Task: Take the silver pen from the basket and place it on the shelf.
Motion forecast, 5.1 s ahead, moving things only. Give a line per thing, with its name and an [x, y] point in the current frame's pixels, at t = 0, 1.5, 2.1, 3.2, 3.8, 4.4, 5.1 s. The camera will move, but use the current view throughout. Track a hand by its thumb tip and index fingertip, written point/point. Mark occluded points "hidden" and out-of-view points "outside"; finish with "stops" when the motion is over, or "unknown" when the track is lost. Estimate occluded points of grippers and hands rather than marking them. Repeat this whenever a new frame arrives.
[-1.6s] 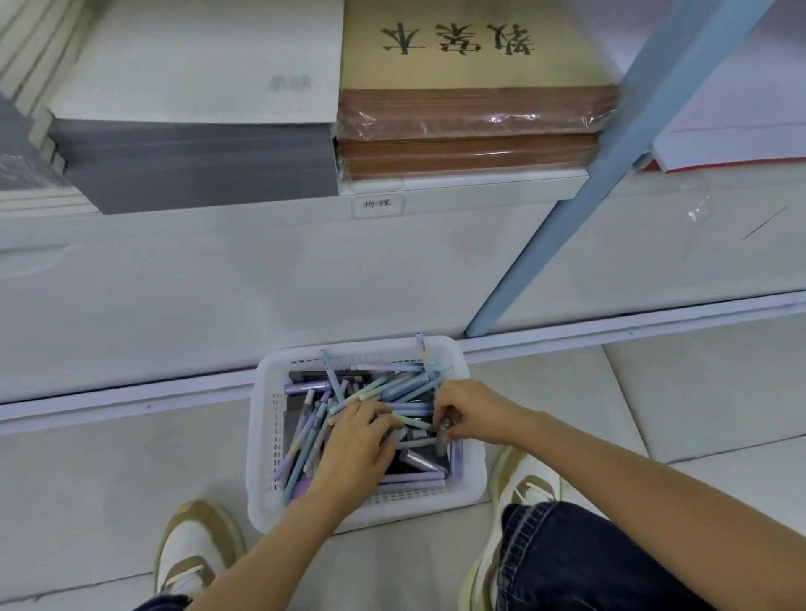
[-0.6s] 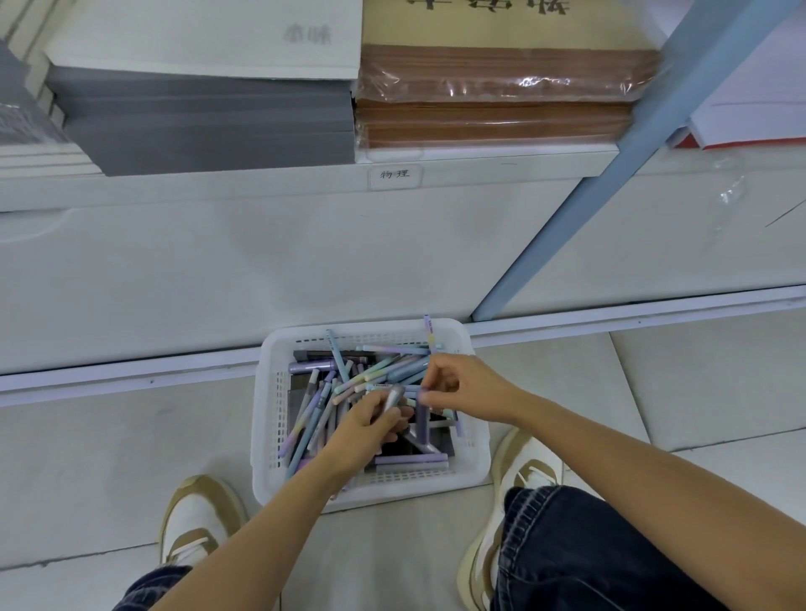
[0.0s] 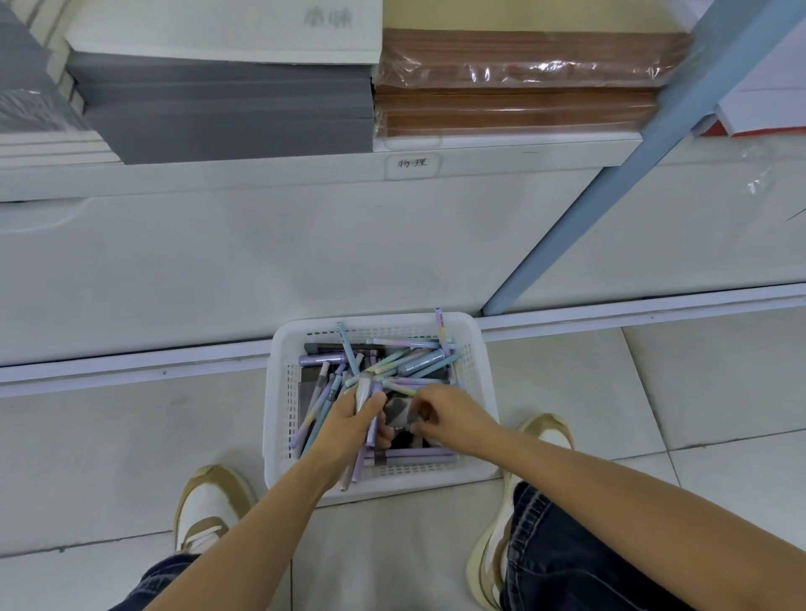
silver short pen: [364, 394] [288, 273] hidden hidden hidden hidden hidden
left hand: [382, 392]/[388, 409] [338, 266]/[344, 262] unknown
right hand: [409, 425]/[411, 415] [401, 231]/[393, 205] unknown

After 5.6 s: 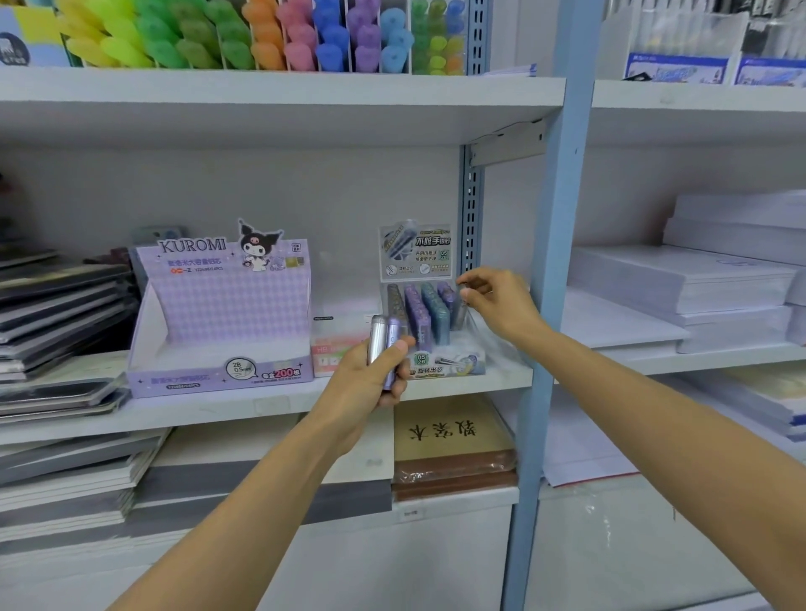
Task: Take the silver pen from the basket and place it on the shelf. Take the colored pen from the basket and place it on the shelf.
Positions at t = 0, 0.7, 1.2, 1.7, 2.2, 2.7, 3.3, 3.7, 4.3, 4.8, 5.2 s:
silver short pen: [377, 344] [391, 359] [445, 310] [466, 311] [457, 319] hidden hidden hidden hidden hidden hidden
purple metallic short pen: [392, 350] [407, 367] [414, 367] [409, 358] [402, 358] [421, 358] [471, 320] [463, 323] [458, 332] stops
left hand: [404, 340]/[416, 341] [418, 354]/[432, 356] [433, 359]/[439, 362] [416, 353]/[429, 349] [410, 353]/[411, 351] [420, 351]/[432, 349] [429, 404]/[416, 340] [423, 404]/[418, 339] [348, 488]/[364, 444] outside outside
right hand: [463, 292]/[457, 283] [443, 293]/[436, 290] [463, 282]/[465, 283] [465, 287]/[478, 287] [447, 297]/[466, 296] [445, 305]/[435, 297] [481, 301]/[472, 291] [459, 312]/[459, 301] [405, 447]/[394, 443] outside outside

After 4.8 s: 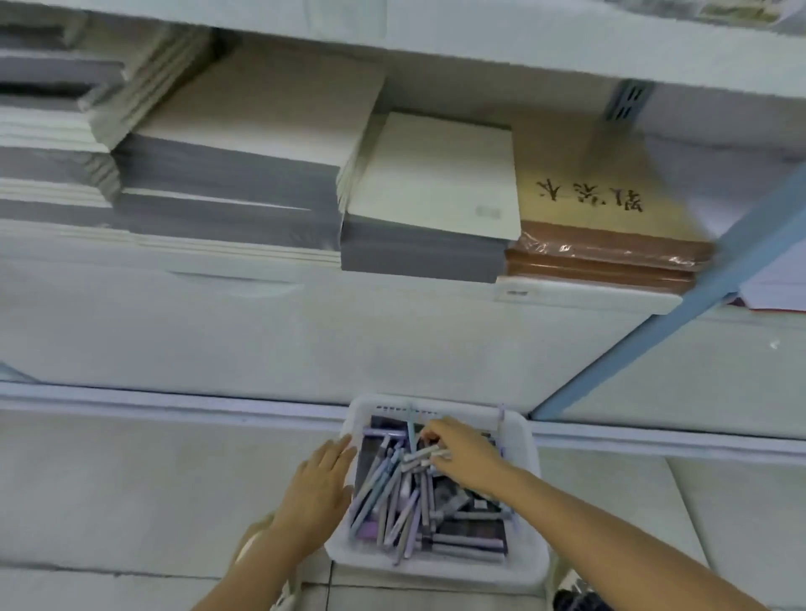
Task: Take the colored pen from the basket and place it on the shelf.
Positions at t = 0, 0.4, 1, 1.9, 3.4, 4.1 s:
mint green pen: hidden hidden [448, 470] [409, 489] outside outside
left hand: [356, 473]/[358, 430] [354, 499]/[354, 457] [430, 456]/[415, 423] [442, 445]/[436, 481] unknown
right hand: [429, 449]/[421, 431] [439, 465]/[433, 441] [420, 426]/[419, 425] [406, 406]/[406, 379] outside outside

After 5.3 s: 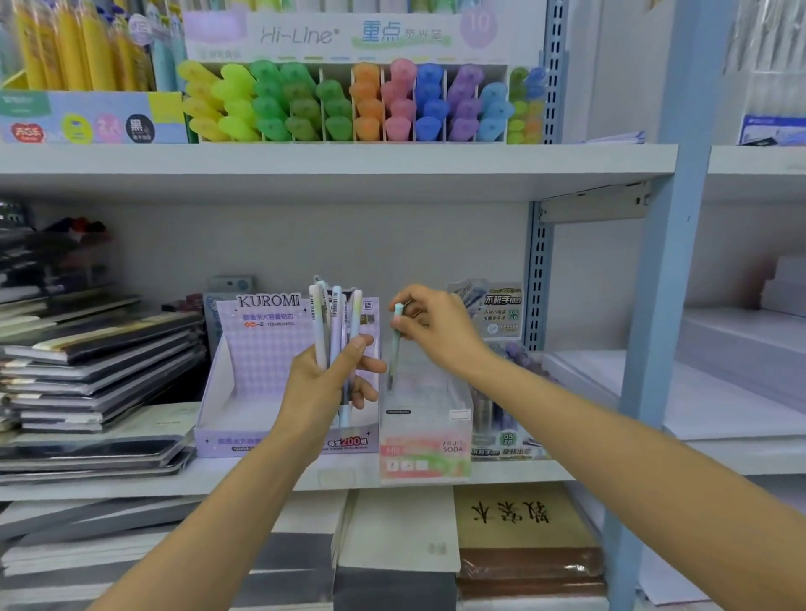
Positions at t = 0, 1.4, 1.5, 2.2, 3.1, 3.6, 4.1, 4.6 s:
pink and blue pastel pen: hidden [388, 321] [390, 319] [376, 326] [419, 331] [412, 347] [411, 358] [410, 360]
blue and lilac pastel pen: hidden hidden hidden hidden [350, 350] [352, 357] [360, 354] [387, 359]
yellow and lilac pastel pen: [319, 329] [308, 327] [296, 323] [300, 311] [318, 328] [323, 333] [327, 336] [351, 328]
left hand: [360, 337]/[370, 338] [351, 334]/[363, 349] [348, 329]/[357, 340] [366, 311]/[359, 313] [356, 325]/[374, 333] [354, 338]/[372, 333] [367, 347]/[373, 338] [397, 345]/[393, 346]
right hand: [397, 317]/[394, 310] [419, 284]/[416, 280] [426, 294]/[428, 291] [407, 369]/[398, 342] [430, 301]/[429, 293] [418, 315]/[416, 312] [415, 322]/[416, 320] [411, 311]/[404, 306]

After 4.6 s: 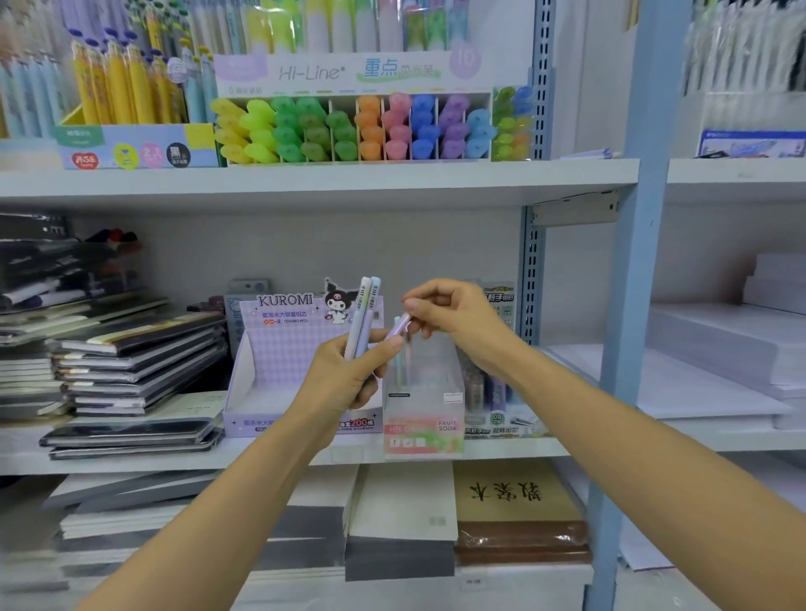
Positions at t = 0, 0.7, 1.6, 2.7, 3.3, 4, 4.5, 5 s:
blue and lilac pastel pen: [388, 345] [404, 353] [424, 336] [419, 355] stops
green and yellow pastel pen: hidden hidden hidden [386, 337] [414, 306] [439, 364] [440, 333] [430, 346]
gray pen: hidden hidden hidden [376, 344] [329, 318] [375, 300] [377, 325] [389, 335]
blue and lilac pastel pen: hidden hidden hidden hidden [313, 320] [365, 301] [361, 327] [369, 341]
yellow and lilac pastel pen: [358, 321] [321, 305] [353, 324] [358, 333] [303, 317] [353, 297] [350, 315] [354, 329]
left hand: [397, 335]/[393, 337] [385, 318]/[377, 319] [375, 334]/[388, 338] [389, 345]/[406, 352] [367, 317]/[373, 330] [419, 321]/[416, 322] [379, 324]/[391, 344] [384, 340]/[399, 353]
right hand: [409, 307]/[404, 303] [427, 325]/[416, 331] [438, 299]/[436, 300] [425, 294]/[419, 287] [454, 281]/[452, 280] [403, 295]/[389, 295] [452, 287]/[446, 289] [431, 311]/[429, 304]

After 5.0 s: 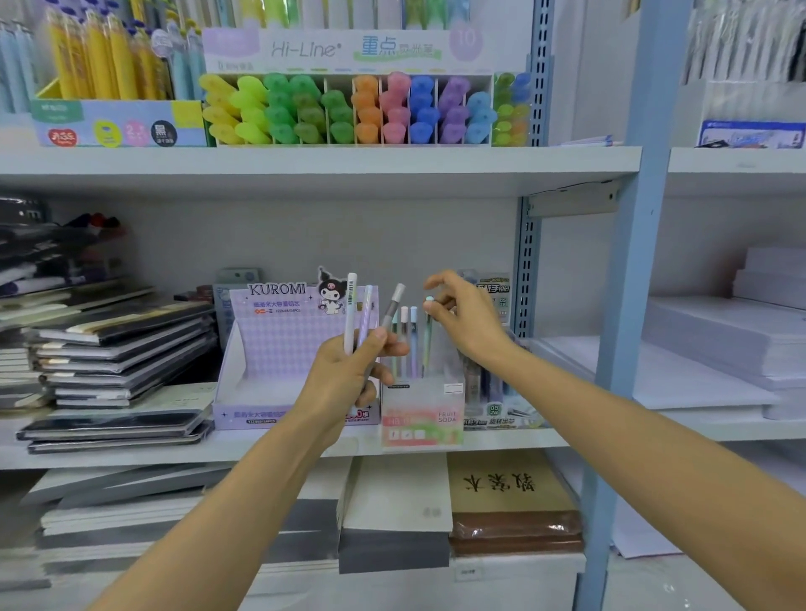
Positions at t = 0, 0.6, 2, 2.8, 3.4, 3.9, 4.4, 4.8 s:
gray pen: [387, 324] [400, 321] [438, 339] [447, 348] [447, 348] [447, 348] hidden hidden
blue and lilac pastel pen: [365, 330] [374, 324] [375, 331] [403, 310] [370, 317] [409, 295] [404, 334] [401, 331]
yellow and lilac pastel pen: [350, 317] [363, 311] [364, 327] [363, 307] [285, 275] [348, 282] [348, 297] [350, 306]
left hand: [381, 329]/[396, 343] [392, 322]/[409, 337] [381, 334]/[401, 333] [381, 309]/[399, 322] [349, 284]/[361, 283] [351, 291]/[368, 303] [347, 317]/[366, 322] [351, 330]/[371, 331]
right hand: [428, 301]/[426, 293] [418, 277]/[408, 276] [434, 303]/[442, 295] [437, 258]/[433, 260] [401, 319]/[392, 330] [432, 240]/[425, 244] [407, 296]/[407, 302] [405, 294]/[402, 299]

